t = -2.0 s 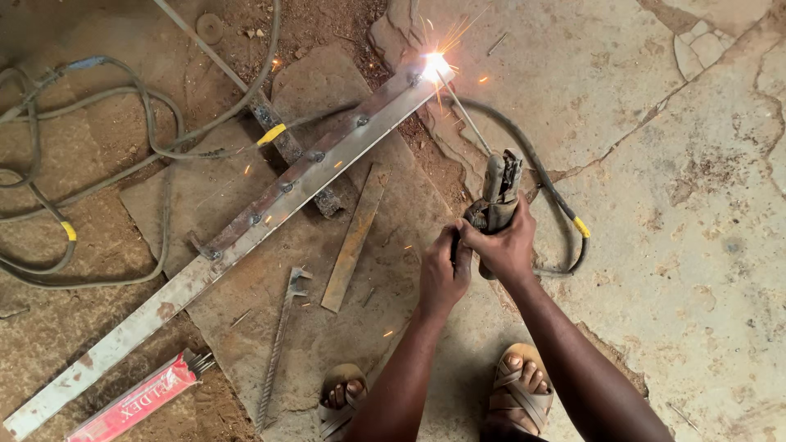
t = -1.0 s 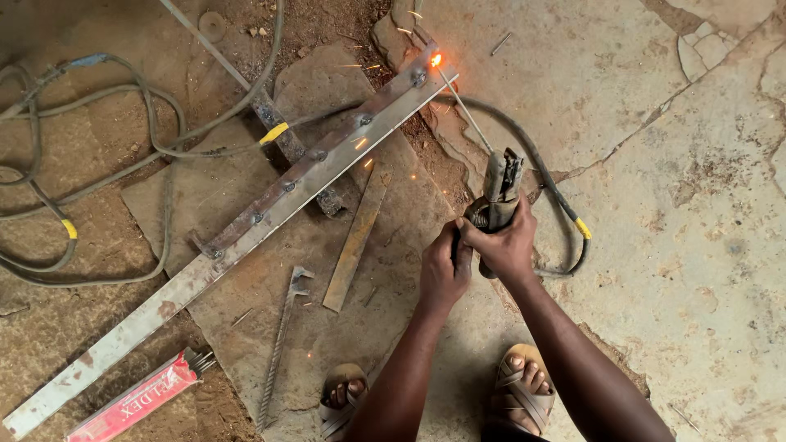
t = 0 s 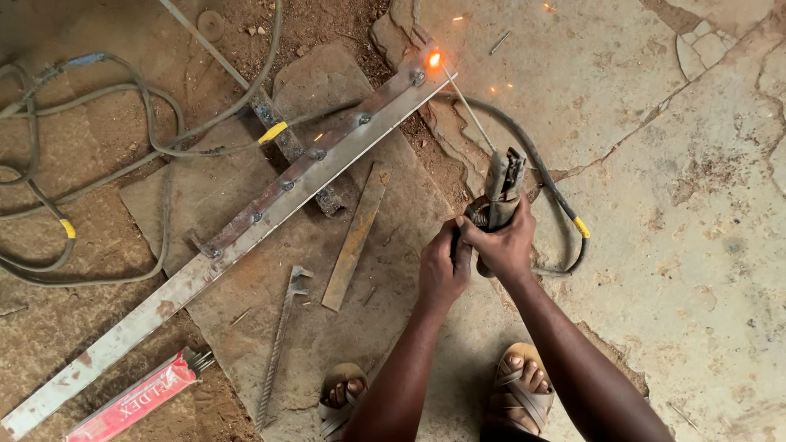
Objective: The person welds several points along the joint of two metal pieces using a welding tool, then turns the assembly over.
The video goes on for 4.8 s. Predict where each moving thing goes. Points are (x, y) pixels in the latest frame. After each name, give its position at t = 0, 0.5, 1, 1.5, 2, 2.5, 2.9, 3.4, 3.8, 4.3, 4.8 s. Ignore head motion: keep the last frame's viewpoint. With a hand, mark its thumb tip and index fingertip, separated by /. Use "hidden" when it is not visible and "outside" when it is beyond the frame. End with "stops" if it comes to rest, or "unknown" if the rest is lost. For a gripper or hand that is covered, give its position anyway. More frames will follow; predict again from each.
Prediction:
welding electrode holder with rod: (505, 194) (500, 193) (501, 206) (468, 229) (442, 256) (444, 240) (487, 222) (459, 231) stops
left hand: (466, 233)/(466, 222) (465, 233)/(464, 221) (465, 245)/(462, 233) (457, 263)/(456, 253) (450, 282)/(453, 270) (447, 276)/(447, 267) (464, 261)/(459, 253) (448, 268)/(447, 264) stops
right hand: (467, 219)/(494, 191) (460, 220)/(487, 196) (461, 232)/(491, 206) (443, 256)/(471, 225) (433, 277)/(450, 237) (433, 266)/(451, 228) (458, 245)/(474, 224) (437, 261)/(454, 225) (437, 262)/(458, 230) (436, 261)/(458, 228) (435, 259)/(453, 224)

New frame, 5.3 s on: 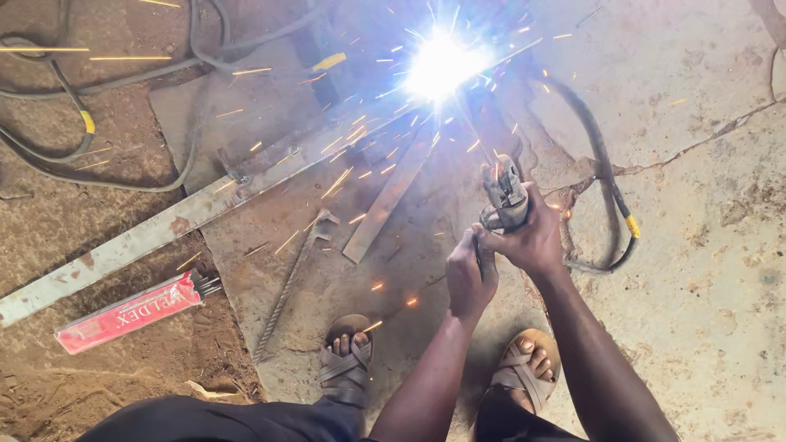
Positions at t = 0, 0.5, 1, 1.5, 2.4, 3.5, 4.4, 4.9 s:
welding electrode holder with rod: (508, 198) (509, 196) (508, 193) (506, 193) (502, 194) (509, 207) (483, 166) (524, 227)
right hand: (475, 226)/(505, 200) (478, 226)/(506, 198) (476, 223)/(506, 196) (477, 222)/(504, 189) (475, 220)/(500, 194) (475, 230)/(502, 199) (463, 208)/(482, 157) (523, 250)/(516, 204)

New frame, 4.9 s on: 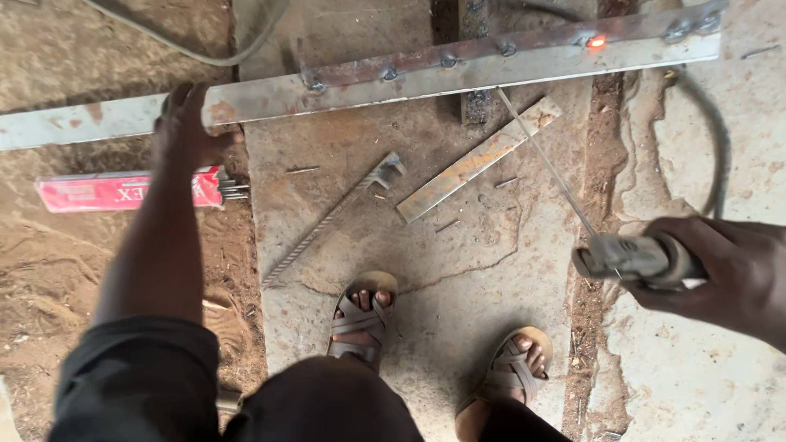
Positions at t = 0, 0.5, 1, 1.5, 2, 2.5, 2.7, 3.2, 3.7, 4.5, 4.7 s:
welding electrode holder with rod: (641, 259) (531, 240) (529, 252) (539, 249) (501, 245) (414, 206) (407, 205) stops
long welded metal bar assembly: (348, 90) (345, 87) (345, 89) (343, 88) (349, 99) (349, 102) (349, 101) (360, 104) stops
left hand: (238, 142)/(205, 84) (271, 125)/(239, 81) (269, 126)/(237, 83) (260, 131)/(237, 78) (257, 148)/(244, 113) (264, 151)/(248, 116) stops
right hand: (629, 281)/(644, 233) (534, 261)/(539, 214) (521, 272)/(530, 222) (536, 269)/(542, 220) (494, 262)/(500, 214) (416, 239)/(425, 188) (409, 235)/(420, 188) (407, 238)/(418, 191) (404, 237)/(414, 188) (405, 237)/(418, 190) (405, 238)/(420, 189)

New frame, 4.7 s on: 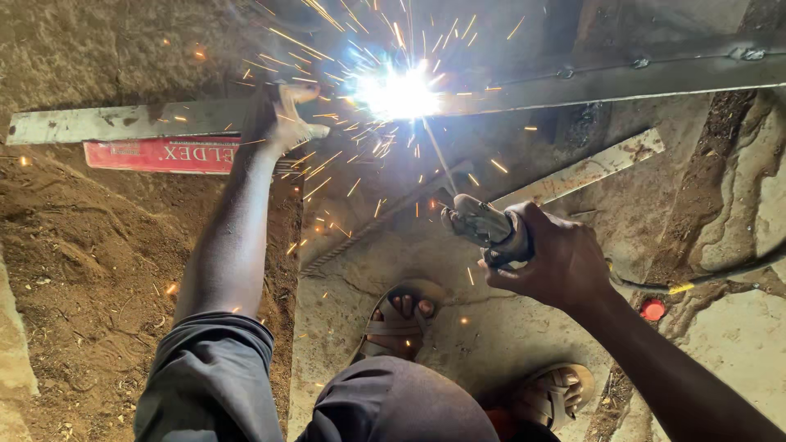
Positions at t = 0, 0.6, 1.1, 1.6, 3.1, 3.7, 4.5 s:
welding electrode holder with rod: (491, 228) (490, 228) (491, 230) (508, 241) (757, 440) (667, 391) (630, 355)
long welded metal bar assembly: (440, 97) (441, 95) (444, 98) (447, 96) (448, 133) (476, 177) (472, 176)
left hand: (329, 132)/(310, 90) (325, 131)/(312, 89) (329, 134)/(314, 88) (330, 133)/(317, 95) (319, 157)/(300, 175) (338, 220)/(315, 245) (337, 222)/(316, 247)
right hand: (484, 267)/(511, 217) (485, 263)/(506, 216) (485, 263)/(505, 215) (495, 267)/(521, 221) outside/(727, 427) (664, 409)/(682, 393) (627, 374)/(647, 344)

